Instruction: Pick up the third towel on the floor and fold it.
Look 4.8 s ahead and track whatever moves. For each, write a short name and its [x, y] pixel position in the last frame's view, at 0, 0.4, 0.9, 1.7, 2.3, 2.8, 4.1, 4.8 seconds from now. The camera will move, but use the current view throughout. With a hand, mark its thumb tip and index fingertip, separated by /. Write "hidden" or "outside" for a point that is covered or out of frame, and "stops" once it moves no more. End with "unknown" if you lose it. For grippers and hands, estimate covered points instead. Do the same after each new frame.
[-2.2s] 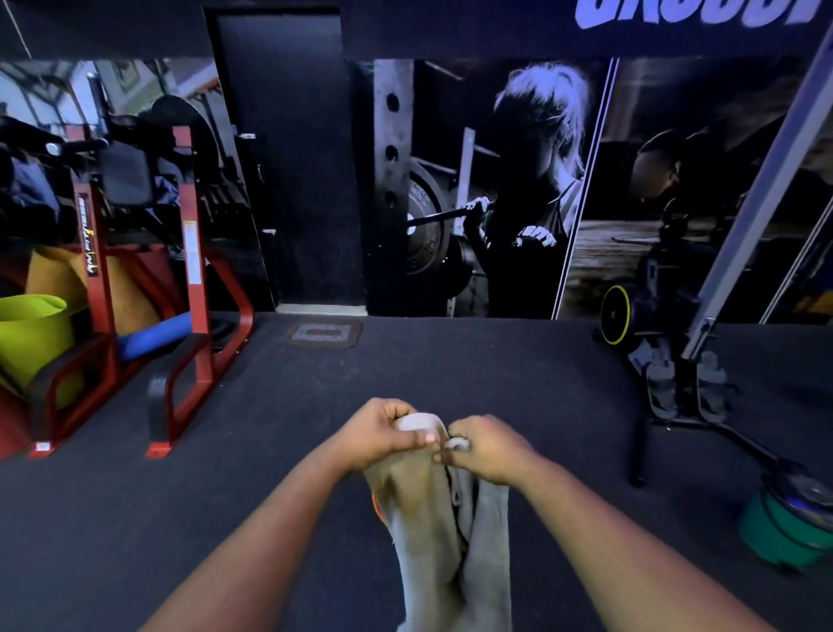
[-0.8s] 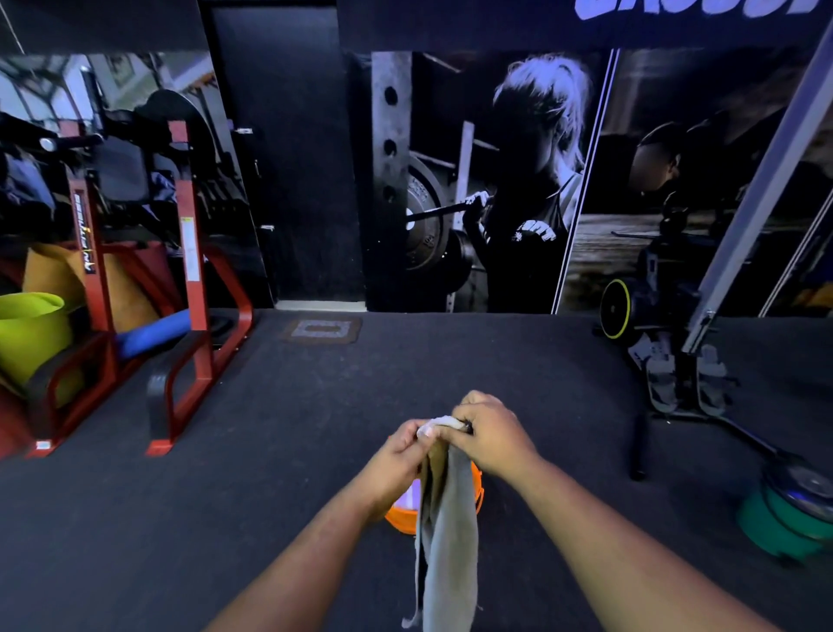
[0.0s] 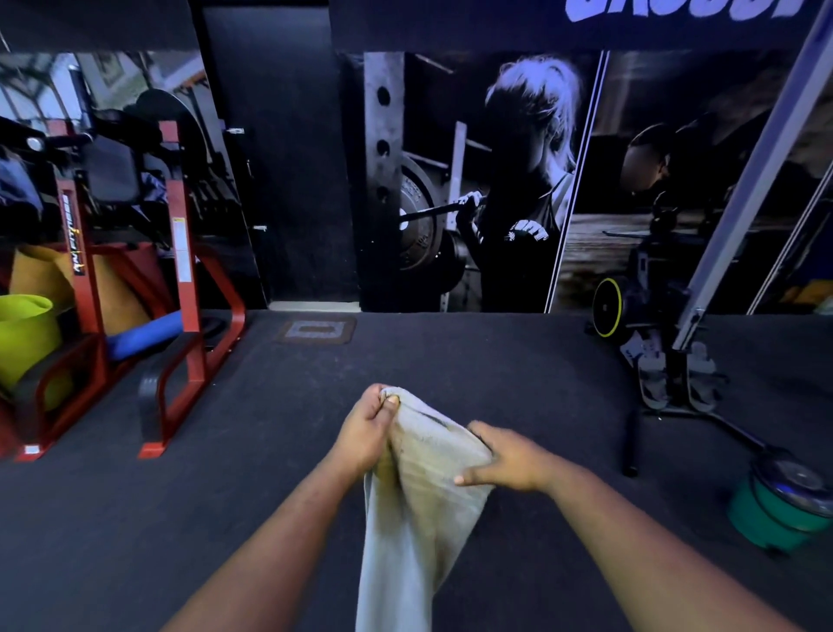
off-white towel: [414, 502] [409, 505] [423, 503] [423, 502] [432, 460] [430, 479] [423, 467] [432, 502]
left hand: [391, 398]/[396, 404] [385, 389]/[387, 403] [381, 391]/[375, 393] [356, 403]/[367, 400] [380, 353]/[385, 358] [407, 422]/[406, 413] [378, 395]/[385, 392] [372, 381]/[357, 403]
right hand: [455, 479]/[477, 458] [454, 453]/[478, 463] [462, 440]/[486, 446] [477, 414]/[495, 406] [490, 368]/[502, 347] [464, 373]/[459, 363] [462, 445]/[458, 439] [471, 409]/[476, 418]

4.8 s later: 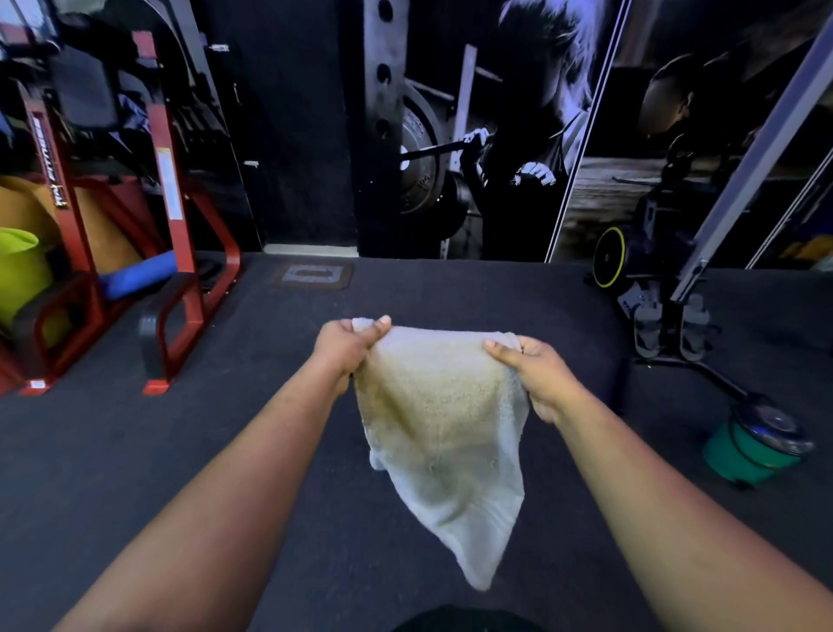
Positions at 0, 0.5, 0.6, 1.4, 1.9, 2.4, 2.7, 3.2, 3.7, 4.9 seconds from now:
off-white towel: [445, 430] [434, 394] [441, 391] [429, 399] [432, 385] [432, 364] [436, 360] [415, 403] [396, 397] [431, 398]
left hand: [386, 316]/[371, 337] [397, 331]/[398, 327] [393, 323]/[390, 323] [393, 339]/[388, 313] [387, 312]/[377, 315] [408, 346]/[407, 318] [370, 283]/[385, 287] [356, 337]/[355, 354] [349, 354]/[348, 330] [400, 364]/[405, 366]
right hand: [486, 344]/[489, 354] [499, 339]/[491, 343] [509, 332]/[509, 328] [497, 342]/[489, 327] [498, 303]/[503, 307] [477, 313]/[473, 309] [481, 333]/[474, 325] [471, 339]/[480, 325] [440, 366]/[439, 353] [452, 352]/[456, 367]

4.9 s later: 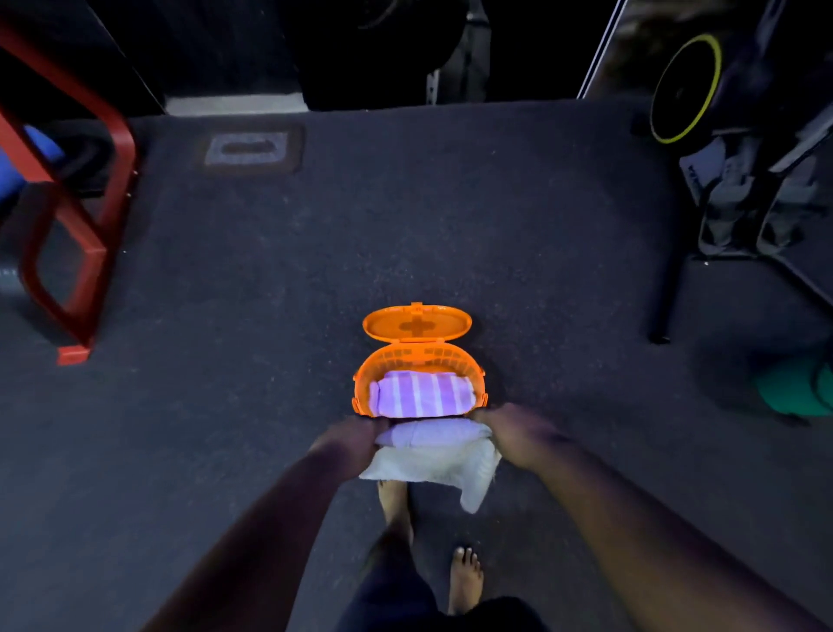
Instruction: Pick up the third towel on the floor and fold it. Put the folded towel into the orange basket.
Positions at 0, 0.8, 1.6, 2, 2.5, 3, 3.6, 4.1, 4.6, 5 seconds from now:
off-white towel: [433, 453] [427, 400] [423, 411] [426, 409] [432, 407] [432, 407] [432, 407] hidden hidden hidden
left hand: [378, 439]/[387, 429] [395, 419]/[406, 409] [424, 422]/[413, 389] [423, 422]/[412, 387] [420, 416]/[404, 390] [408, 413]/[366, 392] outside unknown
right hand: [469, 421]/[476, 438] [450, 416]/[449, 417] [432, 406]/[430, 384] [426, 411]/[434, 384] [438, 407]/[450, 385] [420, 399]/[428, 369] [285, 611]/[254, 534] outside unknown

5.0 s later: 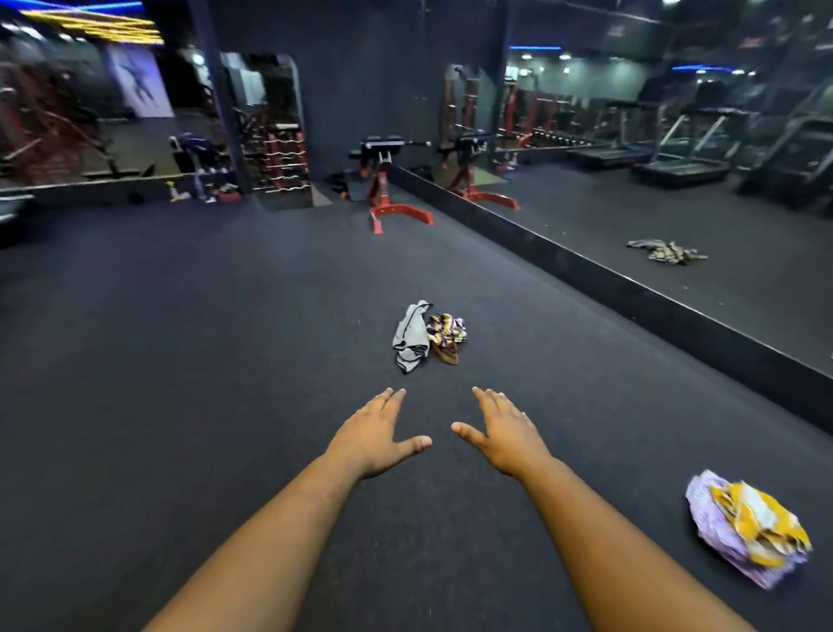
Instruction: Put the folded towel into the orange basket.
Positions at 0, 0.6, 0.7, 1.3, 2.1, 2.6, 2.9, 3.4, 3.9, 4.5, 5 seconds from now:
grey towel with black trim: [411, 336] [411, 336] [411, 336] [411, 336] [411, 336] [411, 336] [411, 336] [410, 322] [407, 274] [413, 268] [406, 303]
left hand: [429, 431]/[400, 380] [373, 331]/[359, 311] [371, 318]/[358, 300] [384, 274]/[371, 268] [390, 270]/[382, 272] [404, 308]/[396, 308] [402, 329]/[397, 328] [396, 322]/[392, 321] [399, 261]/[399, 261] [414, 246]/[435, 252] [423, 297]/[457, 301]
right hand: [451, 416]/[475, 381] [398, 327]/[417, 313] [396, 315]/[416, 304] [405, 274]/[418, 272] [405, 274]/[415, 277] [419, 314]/[425, 318] [418, 338]/[424, 341] [413, 328]/[415, 332] [415, 265]/[415, 269] [433, 258]/[429, 262] [428, 305]/[420, 308]

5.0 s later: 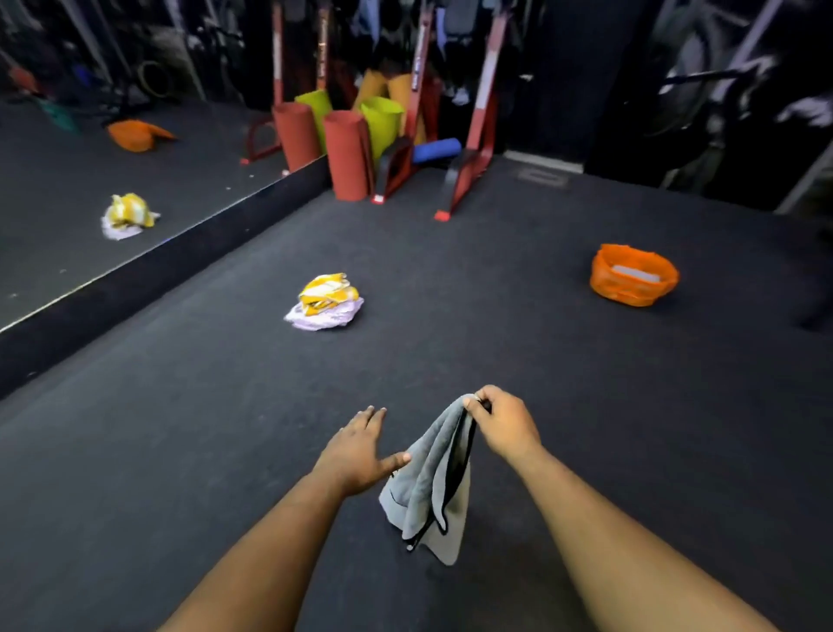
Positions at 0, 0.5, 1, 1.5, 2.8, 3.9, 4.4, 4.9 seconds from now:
grey towel with black trim: [431, 482] [582, 366] [672, 288] [704, 233] [714, 175] [697, 156] [707, 158] [718, 164]
left hand: [417, 445]/[387, 397] [554, 319]/[538, 288] [639, 246]/[625, 223] [680, 206]/[659, 193] [737, 141]/[739, 139] [711, 143]/[701, 138] [708, 134]/[706, 132] [675, 143]/[666, 144]
right hand: [474, 394]/[482, 408] [628, 294]/[631, 306] [712, 227]/[715, 239] [735, 183]/[740, 196] [730, 159]/[729, 156] [753, 111]/[750, 116] [729, 132]/[735, 126] [774, 138]/[774, 141]

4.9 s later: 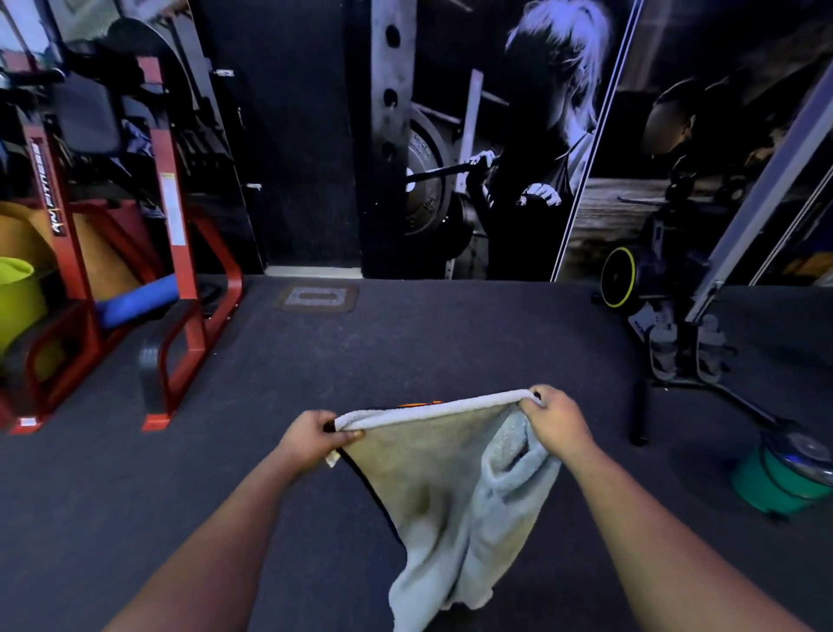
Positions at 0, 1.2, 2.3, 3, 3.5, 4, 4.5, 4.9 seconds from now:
grey towel with black trim: [449, 489] [439, 524] [442, 458] [467, 424] [459, 430] [478, 418] [484, 454] [453, 430]
left hand: [359, 434]/[342, 441] [446, 417]/[452, 417] [359, 344]/[369, 346] [375, 319]/[388, 320] [449, 357]/[445, 344] [479, 379]/[459, 369] [456, 407]/[452, 404] [421, 356]/[416, 354]
right hand: [524, 401]/[526, 410] [454, 412]/[448, 410] [542, 364]/[547, 361] [534, 347]/[563, 364] [551, 339]/[572, 318] [500, 342]/[494, 337] [487, 352]/[486, 340] [509, 393]/[501, 395]

